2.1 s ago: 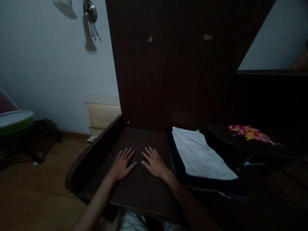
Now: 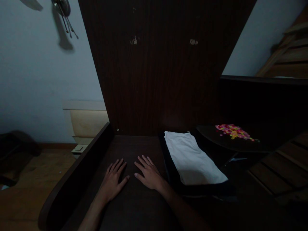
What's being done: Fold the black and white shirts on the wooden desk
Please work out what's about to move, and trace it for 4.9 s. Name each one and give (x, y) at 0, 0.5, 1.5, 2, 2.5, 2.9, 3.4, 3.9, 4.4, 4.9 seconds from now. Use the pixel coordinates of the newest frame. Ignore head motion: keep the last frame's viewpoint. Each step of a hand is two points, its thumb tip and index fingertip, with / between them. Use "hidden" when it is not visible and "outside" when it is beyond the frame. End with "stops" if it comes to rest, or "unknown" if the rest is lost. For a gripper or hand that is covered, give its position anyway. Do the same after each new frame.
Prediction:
white shirt: (191, 159) (191, 159) (196, 160) (141, 135) (125, 137) (122, 153) stops
black shirt with red lettering: (200, 189) (200, 189) (200, 189) (200, 189) (200, 189) (189, 164) (174, 164) (171, 149) (169, 149) (166, 148)
gray shirt: hidden hidden hidden hidden hidden hidden (186, 198) (177, 175) (177, 170) (177, 170)
white shirt: hidden hidden (191, 199) (191, 199) (191, 199) (191, 198) (177, 198) (171, 174) (174, 178) (174, 178)
left hand: (128, 177)/(127, 163) (128, 177)/(127, 163) (134, 167)/(135, 161) (132, 111)/(133, 108) (130, 132)/(133, 127) (171, 165)/(163, 156) (157, 145)/(163, 138) (154, 145)/(157, 142) (158, 198)/(162, 182) (146, 160)/(146, 151)
right hand: (135, 175)/(134, 163) (134, 175)/(134, 163) (178, 141)/(177, 144) (176, 120)/(169, 120) (202, 153)/(201, 150) (197, 155)/(200, 151) (180, 196)/(182, 177) (171, 168)/(169, 159) (166, 198)/(160, 180) (174, 165)/(173, 159)

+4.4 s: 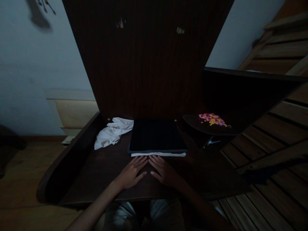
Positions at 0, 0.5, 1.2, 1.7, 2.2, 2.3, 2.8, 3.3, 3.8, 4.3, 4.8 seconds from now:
black shirt with red lettering: (156, 135) (154, 134) (137, 112) (126, 99) (127, 92) (127, 84) (133, 104) (103, 97) (112, 126) (112, 121) (104, 129)
gray shirt: (157, 151) (157, 151) (157, 151) (157, 151) (157, 151) (157, 151) (157, 151) (157, 151) (157, 151) (156, 137) (156, 82)
left hand: (146, 173)/(150, 161) (136, 145)/(136, 137) (113, 75)/(116, 66) (94, 54)/(92, 43) (113, 66)/(105, 46) (113, 71)/(103, 41) (129, 105)/(125, 84) (88, 75)/(81, 66) (129, 134)/(119, 121) (110, 120)/(106, 111) (128, 127)/(126, 120)
right hand: (152, 173)/(148, 160) (161, 148)/(160, 143) (165, 119)/(164, 119) (151, 86)/(157, 74) (168, 74)/(164, 67) (180, 58)/(177, 48) (147, 58)/(142, 58) (144, 114)/(140, 109) (161, 131)/(166, 129) (171, 115)/(171, 115) (194, 29)/(184, 43)

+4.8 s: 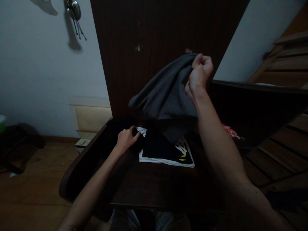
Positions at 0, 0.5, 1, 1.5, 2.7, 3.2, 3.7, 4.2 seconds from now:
gray shirt: (168, 96) (159, 127) (179, 128) (159, 118) hidden (122, 136) (120, 133) (120, 133)
black shirt with yellow and white print: (166, 150) (166, 150) (166, 150) (166, 150) (166, 150) (166, 150) (164, 145) (173, 138)
left hand: (139, 133)/(136, 127) (142, 119)/(130, 102) (157, 128)/(155, 125) (123, 52)/(131, 57) unknown
right hand: (201, 53)/(192, 62) (174, 60)/(167, 66) (194, 47)/(183, 65) (162, 84)/(163, 87) (142, 140)/(141, 140) (156, 152)/(157, 146) (168, 135)/(166, 137) (199, 107)/(197, 110)

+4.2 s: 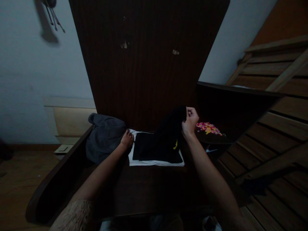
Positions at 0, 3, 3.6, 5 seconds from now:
black shirt with yellow and white print: (164, 140) (98, 79) (109, 131) hidden
black shirt with gray print: hidden (158, 149) (158, 149) (140, 124)
left hand: (133, 140)/(135, 135) (89, 38)/(87, 37) (102, 129)/(106, 117) (102, 87)/(103, 84)
right hand: (187, 107)/(185, 111) (132, 119)/(132, 116) (146, 152)/(146, 151) (184, 100)/(179, 104)

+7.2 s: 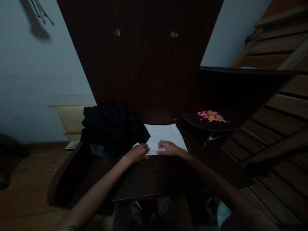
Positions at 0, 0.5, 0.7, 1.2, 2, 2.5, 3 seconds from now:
white shirt: (161, 139) (162, 144) (162, 135) (160, 132) (159, 135) (161, 136) (159, 140)
left hand: (147, 155)/(148, 153) (147, 132)/(149, 132) (152, 121)/(151, 122) (160, 123)/(153, 106) (159, 136)/(155, 138) (158, 97)/(156, 102) (159, 91)/(152, 99)
right hand: (158, 151)/(160, 149) (169, 126)/(169, 130) (175, 104)/(174, 109) (171, 87)/(169, 94) (163, 94)/(161, 101) (164, 112)/(165, 118) (165, 115)/(171, 116)

